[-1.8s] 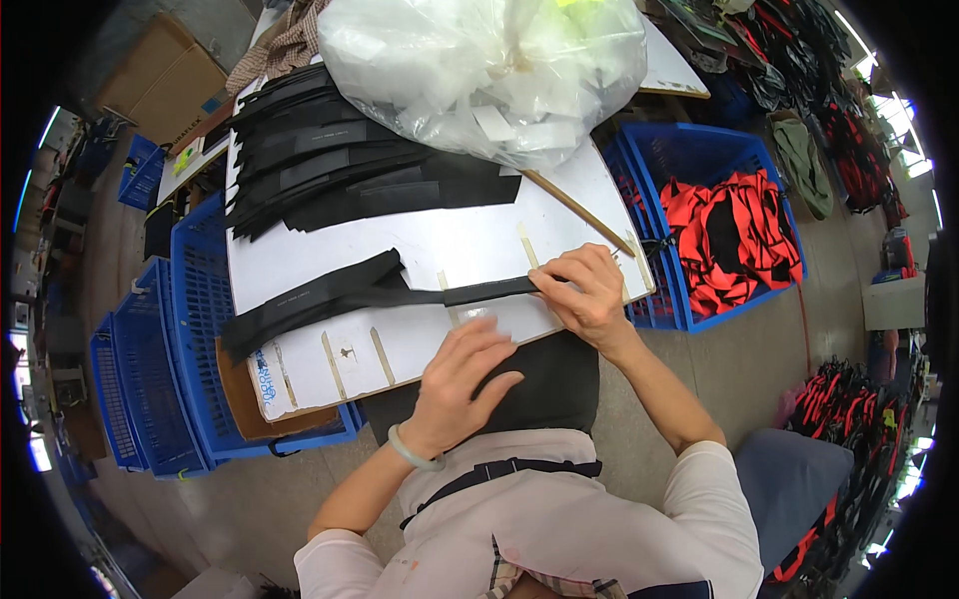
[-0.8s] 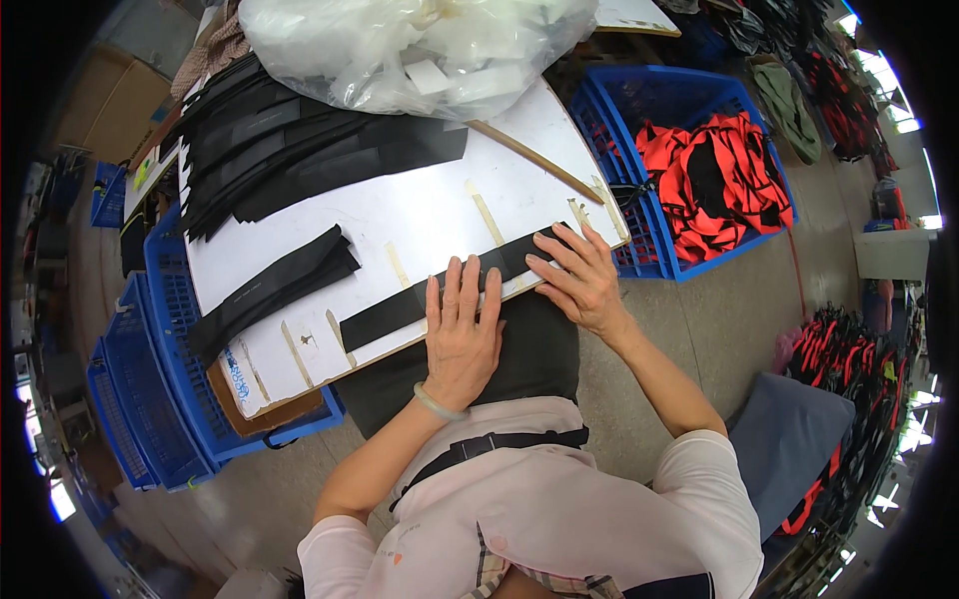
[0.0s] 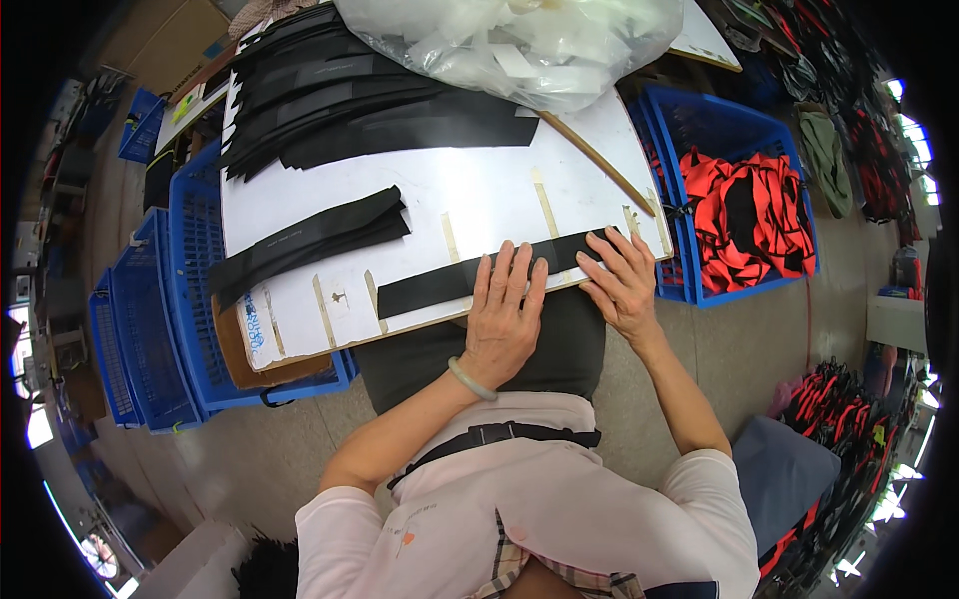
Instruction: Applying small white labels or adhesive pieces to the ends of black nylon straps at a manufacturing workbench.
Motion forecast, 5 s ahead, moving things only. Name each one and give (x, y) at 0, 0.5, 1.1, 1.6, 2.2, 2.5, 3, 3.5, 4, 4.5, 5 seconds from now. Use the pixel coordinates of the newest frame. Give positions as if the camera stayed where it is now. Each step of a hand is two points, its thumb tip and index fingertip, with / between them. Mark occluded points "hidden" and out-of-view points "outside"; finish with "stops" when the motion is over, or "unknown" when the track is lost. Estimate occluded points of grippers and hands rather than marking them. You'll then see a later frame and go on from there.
black nylon strap: (494, 273) (508, 270) (510, 270) (512, 271) (505, 267) (500, 289) (312, 230) (295, 205) stops
black nylon strap: (408, 132) (408, 132) (408, 132) (408, 132) (408, 132) (408, 132) (392, 135) (375, 157) (376, 175) (375, 197) (384, 183)
left hand: (531, 306)/(542, 263) (522, 309)/(542, 265) (516, 303)/(539, 264) (519, 307)/(543, 265) (526, 303)/(545, 263) (529, 300)/(544, 276) (317, 246)/(318, 225) (373, 189)/(364, 138) (371, 169)/(397, 158) (372, 165)/(390, 171) (367, 154)/(392, 157)
right hand: (586, 284)/(582, 259) (628, 239)/(630, 217) (605, 240)/(624, 233) (619, 240)/(637, 236) (621, 234)/(637, 233) (635, 226)/(642, 230) (474, 162)/(467, 130) (438, 190)/(449, 184) (446, 255)/(472, 259) (437, 237)/(439, 229) (452, 230)/(458, 230)

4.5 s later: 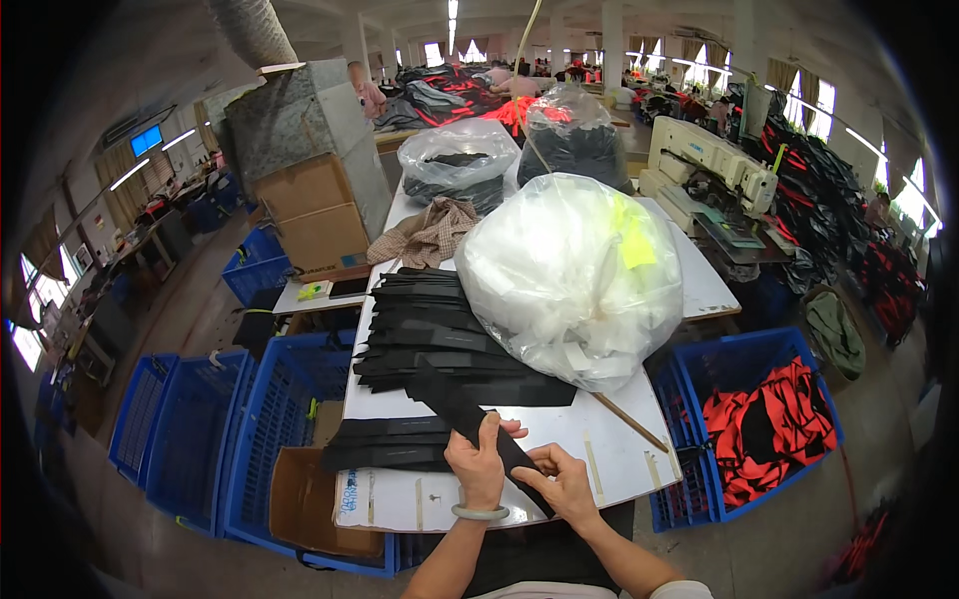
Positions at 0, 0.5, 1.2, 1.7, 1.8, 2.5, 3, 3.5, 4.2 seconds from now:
black nylon strap: (482, 434) (487, 428) (488, 438) (491, 440) (486, 445) (477, 460) (485, 460) (473, 457) (463, 454)
small white translucent piece: hidden hidden hidden hidden hidden (561, 400) (529, 462) (526, 456) (532, 499)
left hand: (494, 415)/(501, 420) (488, 407)/(502, 411) (495, 419)/(512, 431) (495, 423)/(511, 434) (503, 429)/(516, 448) (503, 446)/(511, 448) (527, 462)/(523, 453) (484, 432)/(494, 447) (460, 424)/(479, 446)
right hand: (521, 467)/(521, 463) (531, 463)/(534, 464) (531, 473)/(531, 459) (529, 484)/(543, 466) (524, 487)/(536, 472) (567, 397)/(567, 393) (529, 477)/(536, 464) (533, 468)/(540, 464) (527, 498)/(547, 493)

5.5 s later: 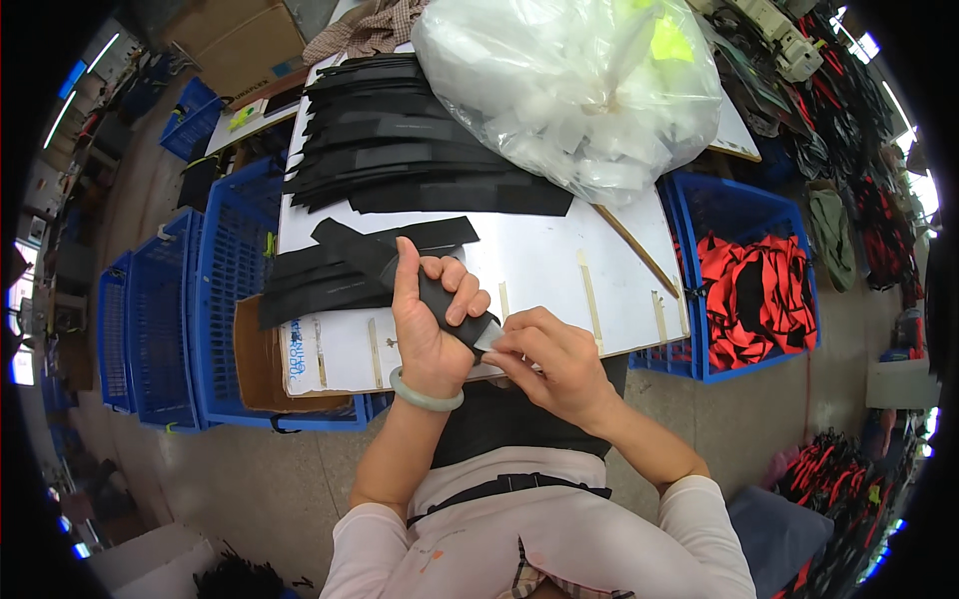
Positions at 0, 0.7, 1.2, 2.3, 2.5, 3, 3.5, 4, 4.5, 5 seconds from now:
black nylon strap: (417, 280) (410, 282) (411, 289) (544, 330) stops
left hand: (392, 243)/(428, 278) (375, 239)/(411, 272) (449, 281)/(464, 309) (544, 375)/(565, 328) (553, 373)/(575, 330) (558, 376)/(581, 335) (562, 370)/(582, 334) (566, 369)/(586, 333) (570, 365)/(585, 332) (559, 374)/(577, 334)
right hand: (497, 360)/(506, 346) (475, 374)/(469, 331) (505, 371)/(509, 342) (605, 363)/(609, 328) (603, 363)/(609, 329) (602, 362)/(603, 333) (603, 360)/(603, 331) (608, 359)/(607, 330) (608, 359)/(608, 330) (604, 366)/(611, 337)

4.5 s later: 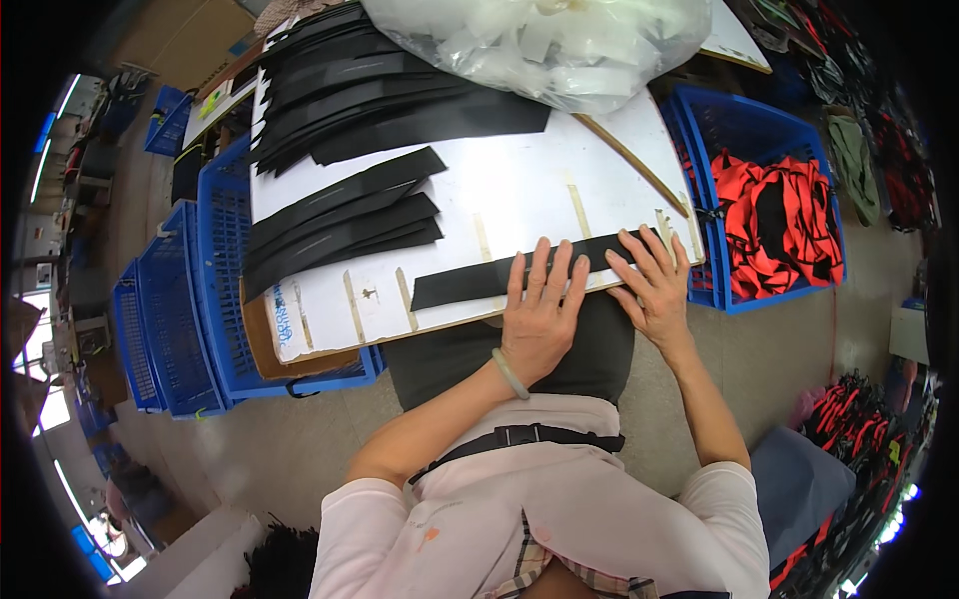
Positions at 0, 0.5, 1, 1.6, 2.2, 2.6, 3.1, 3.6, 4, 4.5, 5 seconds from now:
black nylon strap: (536, 268) (542, 268) (542, 266) (346, 194) (327, 211) (322, 205) stops
black nylon strap: (430, 123) (430, 123) (430, 123) (430, 123) (439, 143) (378, 190) (413, 192) (416, 169) (419, 167) (416, 183) (406, 239)
left hand: (570, 300)/(583, 261) (560, 309)/(574, 264) (569, 303)/(581, 260) (363, 232)/(360, 204) (360, 230)/(343, 198) (376, 169)/(402, 149) (398, 158)/(422, 154) (416, 140)/(450, 148) (391, 129)/(431, 151) (421, 140)/(443, 182) (399, 190)/(421, 232)
right hand: (614, 291)/(611, 258) (609, 299)/(613, 266) (616, 299)/(616, 267) (629, 243)/(631, 218) (446, 149)/(453, 139) (452, 229)/(461, 219) (477, 251)/(490, 267) (470, 224)/(485, 233) (481, 217)/(500, 184) (475, 237)/(486, 213) (550, 54)/(563, 66)

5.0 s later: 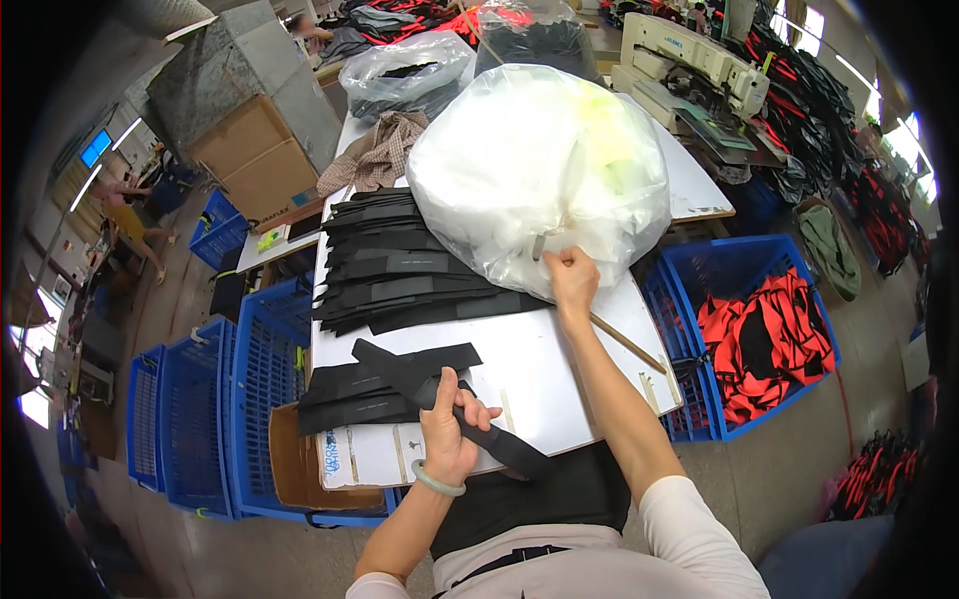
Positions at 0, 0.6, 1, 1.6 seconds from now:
black nylon strap: (445, 404) (457, 388) (459, 399) (434, 394)
small white translucent piece: hidden (520, 399) (509, 395) (503, 427)
left hand: (443, 369)/(457, 401) (507, 392)/(511, 377) (508, 396)/(513, 389) (404, 353)/(432, 383)
right hand: (549, 253)/(558, 261) (525, 401)/(521, 404) (514, 414)/(524, 404) (508, 436)/(521, 423)

